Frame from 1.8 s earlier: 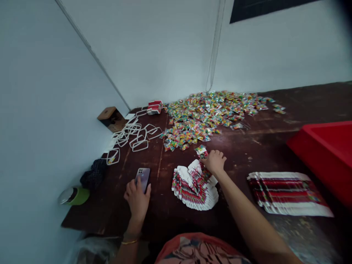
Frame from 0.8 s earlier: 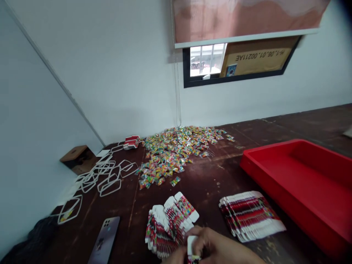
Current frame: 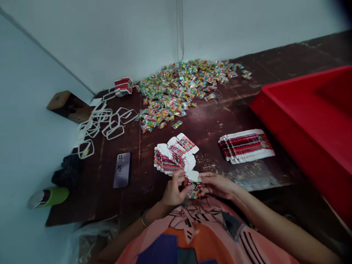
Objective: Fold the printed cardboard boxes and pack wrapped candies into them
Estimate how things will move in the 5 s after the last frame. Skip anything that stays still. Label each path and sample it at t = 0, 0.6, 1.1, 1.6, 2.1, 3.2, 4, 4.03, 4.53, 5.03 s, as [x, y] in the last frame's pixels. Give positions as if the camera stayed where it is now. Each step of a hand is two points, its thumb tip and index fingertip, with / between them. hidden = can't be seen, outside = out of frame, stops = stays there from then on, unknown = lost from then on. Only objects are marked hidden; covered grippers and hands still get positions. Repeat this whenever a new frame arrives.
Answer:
printed cardboard candy box: [193, 187] [190, 189] [188, 191] [182, 188] [164, 172] [180, 182] [179, 174] [180, 174] [178, 175] hidden
wrapped candy: [177, 125] [177, 125] [177, 125] [177, 125] [173, 137] [181, 169] hidden hidden hidden hidden
left hand: [192, 187]/[186, 173] [187, 184]/[187, 184] [184, 189]/[190, 173] [186, 189]/[189, 181] [168, 173]/[170, 167] [175, 171]/[187, 182] [177, 170]/[184, 168] [178, 171]/[184, 168] [177, 172]/[183, 166] [178, 165]/[182, 160]
right hand: [198, 178]/[195, 180] [193, 183]/[190, 181] [185, 184]/[182, 184] [186, 153]/[178, 154] [176, 137]/[173, 139] [184, 168]/[182, 167] [184, 170]/[181, 168] [183, 170]/[180, 168] [179, 167]/[174, 166] [234, 191]/[228, 187]

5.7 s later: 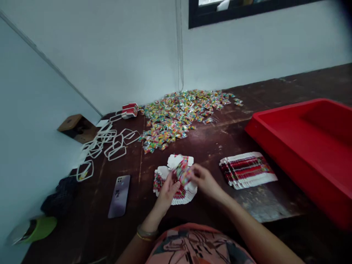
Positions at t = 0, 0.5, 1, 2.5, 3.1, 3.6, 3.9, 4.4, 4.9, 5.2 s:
printed cardboard candy box: [183, 173] [202, 211] [217, 213] hidden [181, 191] [182, 193] [185, 190] [186, 195] [227, 207] hidden
left hand: [180, 182]/[179, 174] [205, 212]/[202, 209] unknown
right hand: [189, 174]/[189, 173] [199, 209]/[200, 204] [216, 199]/[214, 196] [188, 143]/[184, 142] [186, 174]/[184, 175] [184, 181]/[181, 182] [183, 191]/[180, 189] [188, 184]/[181, 180] [221, 199]/[219, 203] [180, 160]/[181, 153]

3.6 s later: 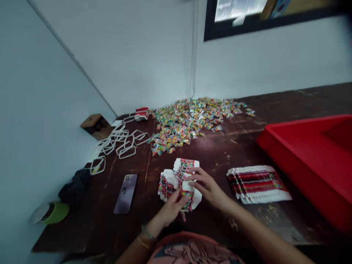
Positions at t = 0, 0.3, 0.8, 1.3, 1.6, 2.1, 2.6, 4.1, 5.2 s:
printed cardboard candy box: [186, 197] [190, 195] [190, 200] [233, 219] hidden hidden hidden hidden hidden
printed cardboard candy box: [188, 165] [188, 165] [188, 165] [188, 165] [183, 164] [186, 184] [190, 204] [181, 221] [187, 203]
left hand: [188, 195]/[191, 188] [188, 193]/[190, 186] [190, 189]/[195, 187] [175, 169]/[176, 168] [182, 187]/[184, 185] [190, 190]/[192, 187] [201, 209]/[199, 206] [183, 226]/[189, 213] [196, 209]/[194, 204]
right hand: [190, 186]/[187, 186] [188, 195]/[185, 193] [193, 189]/[187, 184] [226, 210]/[224, 214] [186, 165]/[188, 158] [190, 188]/[187, 179] [193, 200]/[195, 202] [192, 155]/[188, 151] [188, 192]/[187, 193]

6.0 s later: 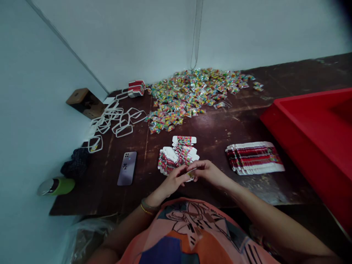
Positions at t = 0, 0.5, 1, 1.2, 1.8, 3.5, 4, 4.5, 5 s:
printed cardboard candy box: [190, 175] [190, 178] [229, 190] hidden hidden hidden hidden hidden hidden
printed cardboard candy box: [184, 141] [184, 141] [184, 141] [184, 141] [186, 138] [191, 190] [193, 193] [190, 199] [184, 196]
left hand: [189, 177]/[192, 171] [190, 174]/[195, 168] [188, 164]/[192, 161] [187, 165]/[191, 162] [184, 160]/[186, 156] [197, 202]/[197, 196] [195, 197]/[192, 191] [185, 192]/[194, 178] [186, 193]/[190, 181]
right hand: [190, 174]/[188, 173] [193, 171]/[185, 166] [228, 191]/[232, 198] [190, 148]/[188, 142] [187, 141]/[192, 132] [199, 190]/[194, 189] [197, 188]/[195, 186] [188, 191]/[183, 192] [189, 178]/[181, 172]

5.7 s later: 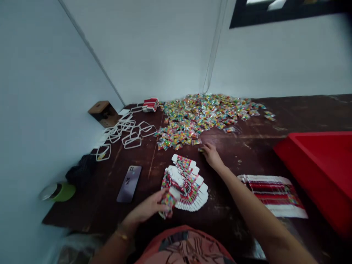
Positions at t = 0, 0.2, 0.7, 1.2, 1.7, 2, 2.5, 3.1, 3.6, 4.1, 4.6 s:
printed cardboard candy box: [169, 201] [171, 183] [193, 196] [191, 198] [191, 197] [197, 204] [273, 257] hidden hidden hidden hidden
printed cardboard candy box: [184, 162] [184, 162] [184, 162] [184, 162] [184, 162] [184, 162] [184, 162] [181, 172] [201, 221] [200, 221] [198, 227]
wrapped candy: [201, 150] [205, 163] [193, 181] hidden hidden hidden hidden hidden hidden hidden hidden
left hand: [171, 210]/[176, 192] [171, 189]/[174, 179] [199, 204]/[198, 187] [189, 187]/[197, 190] [192, 189]/[199, 185] [196, 199]/[200, 194] [200, 183]/[203, 180] [182, 177]/[182, 171] [210, 234]/[209, 231] [201, 219]/[196, 205] [197, 223]/[197, 223]
right hand: [205, 152]/[201, 149] [209, 163]/[204, 161] [198, 188]/[195, 187] [200, 192]/[194, 188] [197, 190]/[190, 187] [201, 196]/[193, 190] [268, 258]/[256, 246] [189, 173]/[190, 176] [204, 220]/[205, 219] [208, 215]/[208, 215] [204, 224]/[199, 219]

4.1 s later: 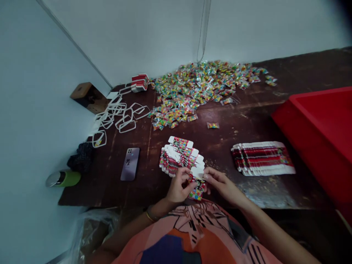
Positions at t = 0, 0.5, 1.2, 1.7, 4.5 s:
printed cardboard candy box: [197, 186] [196, 192] [189, 195] [164, 177] hidden
wrapped candy: [213, 125] [213, 125] [213, 125] [202, 135] hidden
left hand: [197, 185]/[192, 174] [193, 188]/[194, 188] [191, 198]/[191, 175] [169, 181]/[171, 172] [172, 109]/[168, 101]
right hand: [203, 180]/[203, 180] [199, 188]/[195, 185] [196, 198]/[184, 198] [202, 139]/[201, 138] unknown

